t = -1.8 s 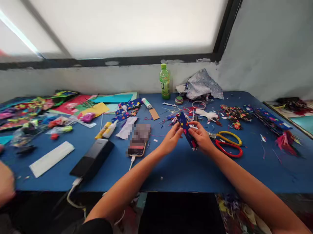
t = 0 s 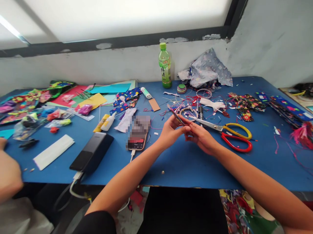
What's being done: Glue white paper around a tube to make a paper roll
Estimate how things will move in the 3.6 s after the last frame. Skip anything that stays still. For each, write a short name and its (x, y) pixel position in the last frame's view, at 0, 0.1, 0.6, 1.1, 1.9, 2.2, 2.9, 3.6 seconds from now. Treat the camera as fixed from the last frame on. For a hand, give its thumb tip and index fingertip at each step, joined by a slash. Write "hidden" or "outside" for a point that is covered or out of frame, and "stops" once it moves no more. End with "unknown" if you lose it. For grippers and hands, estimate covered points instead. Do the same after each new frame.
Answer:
blue patterned strip: (179, 120) (177, 120) (184, 113) (186, 116) (186, 118) (182, 116) (185, 119) (184, 119)
left hand: (191, 126)/(186, 121) (189, 123)/(183, 121) (188, 121)/(182, 116) (189, 123)/(184, 117) (186, 119)/(185, 120) (186, 119)/(178, 125) (187, 122)/(187, 120) (188, 121)/(184, 115)
right hand: (187, 125)/(183, 128) (183, 131)/(182, 131) (193, 121)/(185, 128) (187, 126)/(186, 132) (187, 127)/(184, 135) (187, 125)/(183, 131) (187, 126)/(185, 134) (187, 125)/(186, 132)

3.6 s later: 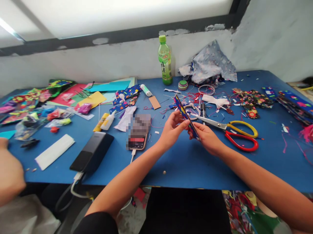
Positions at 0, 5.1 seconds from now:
blue patterned strip: (186, 118) (194, 143)

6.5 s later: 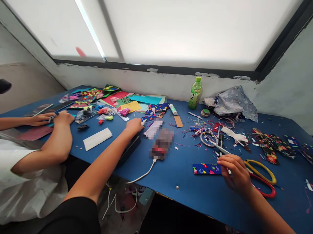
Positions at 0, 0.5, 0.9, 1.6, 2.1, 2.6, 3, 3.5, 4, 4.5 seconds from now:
white glue bottle with yellow label: (142, 124) (204, 146) (209, 157) (215, 160) (218, 162) (224, 162) (223, 163) (233, 158) (224, 164) (219, 166)
left hand: (146, 123)/(143, 120) (205, 151)/(203, 142) (206, 151)/(205, 150) (201, 150)/(205, 148) (200, 150)/(205, 149) (201, 150)/(205, 153) (200, 148)/(203, 151) (192, 138)/(195, 139) (194, 143)/(196, 143) (205, 158)/(207, 157)
right hand: (222, 163)/(217, 164) (208, 161)/(207, 151) (212, 159)/(207, 162) (214, 165)/(213, 157) (218, 165)/(218, 158) (226, 162)/(222, 159) (229, 161)/(220, 163) (237, 156)/(231, 161) (223, 165)/(223, 159) (218, 168)/(219, 160)

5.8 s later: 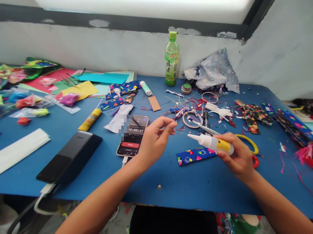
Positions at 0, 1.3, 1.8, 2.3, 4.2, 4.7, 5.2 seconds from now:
white glue bottle with yellow label: (215, 144) (211, 143) (211, 143) (217, 135) (211, 137) (209, 137) (211, 134)
yellow glue stick: (90, 120) (90, 120) (90, 120) (90, 120) (103, 87) (100, 85) (97, 88)
left hand: (176, 123)/(175, 127) (185, 135)/(186, 138) (183, 133)/(184, 139) (179, 129)/(178, 140) (108, 91)/(106, 91) (115, 90)/(113, 89) (96, 87)/(92, 86)
right hand: (216, 150)/(213, 139) (214, 149)/(210, 140) (214, 148)/(211, 141) (216, 139)/(216, 135) (211, 141)/(210, 134) (210, 141)/(209, 135) (213, 138)/(211, 134)

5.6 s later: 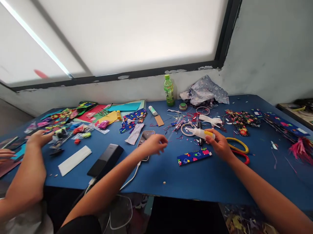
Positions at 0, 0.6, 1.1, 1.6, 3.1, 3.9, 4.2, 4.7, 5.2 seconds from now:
white glue bottle with yellow label: (203, 134) (197, 143) (196, 154) (196, 153) (193, 152) (194, 152) (195, 153) (197, 153) (197, 151)
left hand: (167, 146)/(167, 145) (178, 141)/(181, 137) (180, 147)/(182, 144) (181, 147)/(183, 146) (187, 147)/(183, 151) (185, 147)/(184, 149) (185, 146)/(184, 149) (181, 141)/(181, 145) (183, 143)/(182, 145)
right hand: (205, 135)/(202, 134) (196, 149)/(198, 143) (192, 158)/(188, 151) (193, 158)/(190, 150) (195, 157)/(190, 154) (195, 157)/(191, 152) (194, 161)/(195, 152) (194, 158)/(195, 149) (193, 155)/(194, 147)

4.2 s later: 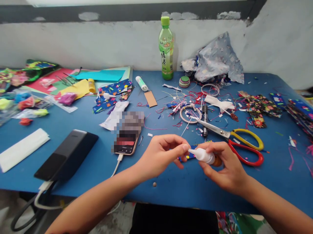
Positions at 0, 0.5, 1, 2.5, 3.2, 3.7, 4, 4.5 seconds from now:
white glue bottle with yellow label: (206, 157) (207, 156) (207, 151) (204, 151) (204, 156) (201, 153) (202, 153) (205, 152)
left hand: (193, 148)/(190, 151) (186, 139)/(186, 143) (189, 142)/(185, 142) (190, 149)/(192, 140) (192, 151)/(195, 147) (181, 143)/(186, 147) (181, 144)/(179, 152) (183, 143)/(181, 153)
right hand: (200, 163)/(205, 153) (200, 161)/(205, 150) (199, 155)/(203, 146) (194, 157)/(197, 145) (209, 153)/(196, 147) (204, 153)/(196, 145) (203, 155)/(198, 146) (204, 156)/(202, 145)

